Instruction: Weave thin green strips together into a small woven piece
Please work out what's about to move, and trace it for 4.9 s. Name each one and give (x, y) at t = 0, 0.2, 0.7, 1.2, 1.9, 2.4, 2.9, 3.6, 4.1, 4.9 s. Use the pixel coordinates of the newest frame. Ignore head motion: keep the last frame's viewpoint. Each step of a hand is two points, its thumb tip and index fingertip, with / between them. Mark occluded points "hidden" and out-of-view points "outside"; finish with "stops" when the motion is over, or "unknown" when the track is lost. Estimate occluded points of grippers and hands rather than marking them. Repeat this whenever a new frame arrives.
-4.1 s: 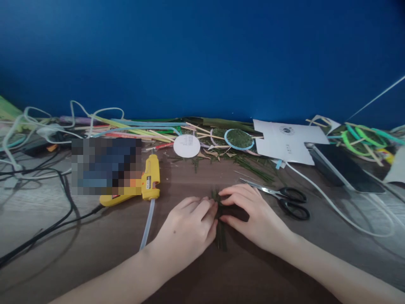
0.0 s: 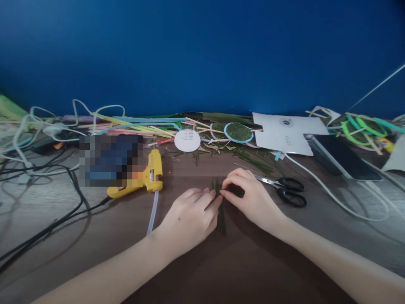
left hand: (216, 208)/(222, 200) (216, 209)/(222, 200) (216, 209)/(222, 199) (217, 208)/(222, 198) (214, 206)/(219, 197) (213, 199)/(221, 195) stops
right hand: (224, 190)/(226, 193) (226, 189)/(225, 192) (232, 191)/(223, 196) (232, 194)/(224, 199) (238, 193)/(227, 198) (236, 194)/(224, 197) (236, 194)/(226, 199) (243, 190)/(238, 195) (244, 192)/(242, 193) (237, 197)/(226, 200)

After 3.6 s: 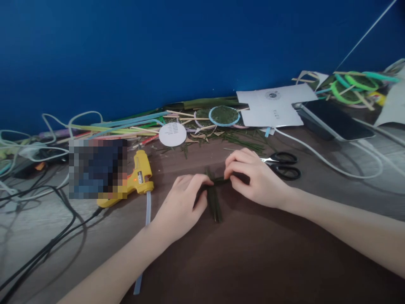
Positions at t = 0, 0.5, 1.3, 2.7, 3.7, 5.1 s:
left hand: (202, 192)/(211, 187) (203, 189)/(211, 186) (204, 190)/(211, 186) (204, 189)/(212, 188) (213, 200)/(212, 187) (224, 208)/(213, 190)
right hand: (234, 176)/(229, 181) (235, 177)/(232, 179) (228, 183)/(219, 188) (231, 177)/(245, 179) (237, 175)/(236, 181) (236, 177)/(235, 181)

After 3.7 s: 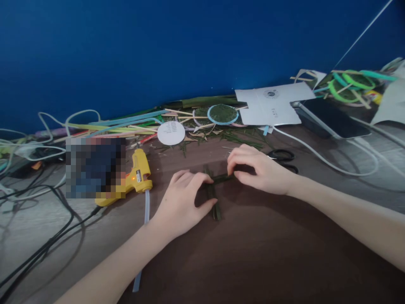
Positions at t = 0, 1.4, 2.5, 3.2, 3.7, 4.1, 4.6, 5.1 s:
left hand: (212, 198)/(211, 185) (222, 206)/(212, 188) (221, 199)/(211, 187) (202, 192)/(213, 193) (216, 202)/(214, 191) (226, 228)/(215, 192) (216, 198)/(215, 193) (207, 189)/(211, 193)
right hand: (236, 173)/(235, 178) (234, 175)/(234, 179) (230, 182)/(231, 187) (231, 181)/(228, 187) (231, 182)/(228, 188) (231, 182)/(228, 188) (232, 185)/(229, 192) (231, 192)/(226, 199)

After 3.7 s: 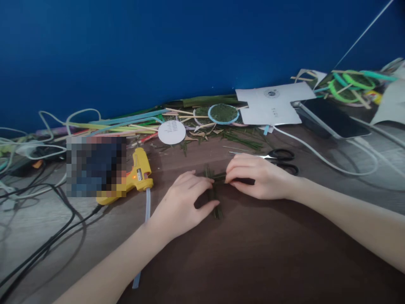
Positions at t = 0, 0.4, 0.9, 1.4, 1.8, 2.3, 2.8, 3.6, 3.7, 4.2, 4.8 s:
left hand: (216, 201)/(214, 190) (226, 226)/(216, 191) (216, 197)/(216, 192) (208, 187)/(212, 191) (206, 185)/(209, 193) (206, 187)/(213, 193) (208, 187)/(216, 187) stops
right hand: (231, 180)/(228, 186) (232, 181)/(229, 187) (232, 184)/(230, 191) (231, 190)/(227, 198) (219, 195)/(215, 189) (219, 184)/(222, 185) (224, 181)/(218, 174) (220, 187)/(214, 169) (220, 189)/(212, 170) (225, 183)/(212, 173) (233, 190)/(225, 203)

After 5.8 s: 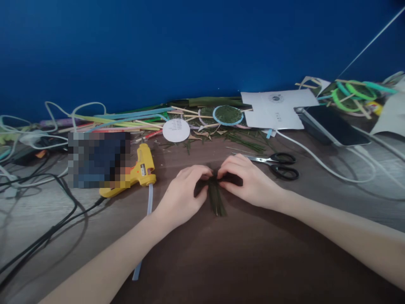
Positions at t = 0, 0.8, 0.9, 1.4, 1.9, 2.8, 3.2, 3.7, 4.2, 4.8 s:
left hand: (203, 186)/(211, 178) (207, 183)/(215, 181) (208, 183)/(216, 181) (206, 185)/(219, 184) (207, 185)/(219, 184) (206, 186)/(219, 183) (206, 186)/(216, 178) (201, 184)/(207, 177) (205, 184)/(207, 182) (207, 184)/(208, 182)
right hand: (222, 181)/(221, 181) (224, 173)/(217, 175) (225, 173)/(215, 173) (225, 177)/(215, 177) (221, 179)/(215, 175) (221, 179)/(213, 173) (225, 177)/(219, 177) (224, 177)/(221, 178) (226, 177)/(221, 184) (226, 180)/(222, 186)

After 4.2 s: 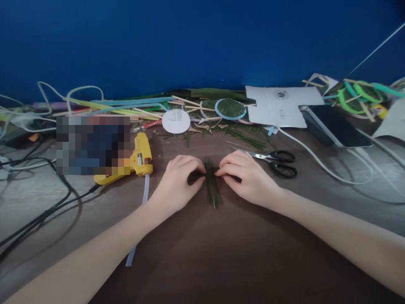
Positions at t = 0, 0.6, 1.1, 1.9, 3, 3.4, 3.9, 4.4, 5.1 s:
single thin green strip: hidden hidden hidden hidden (243, 133) (241, 133) (212, 157) (210, 161) (212, 152)
left hand: (202, 177)/(205, 175) (204, 178)/(206, 175) (204, 178)/(206, 175) (201, 175)/(203, 172) (188, 166)/(199, 165) (184, 163)/(194, 159) (191, 157)/(199, 161) (194, 163)/(199, 164) (200, 171)/(198, 163)
right hand: (223, 172)/(218, 178) (223, 174)/(219, 180) (223, 174)/(220, 181) (218, 173)/(217, 172) (252, 138)/(247, 136) (251, 134)/(249, 136) (226, 159)/(218, 161) (225, 158)/(221, 162) (227, 153)/(228, 158)

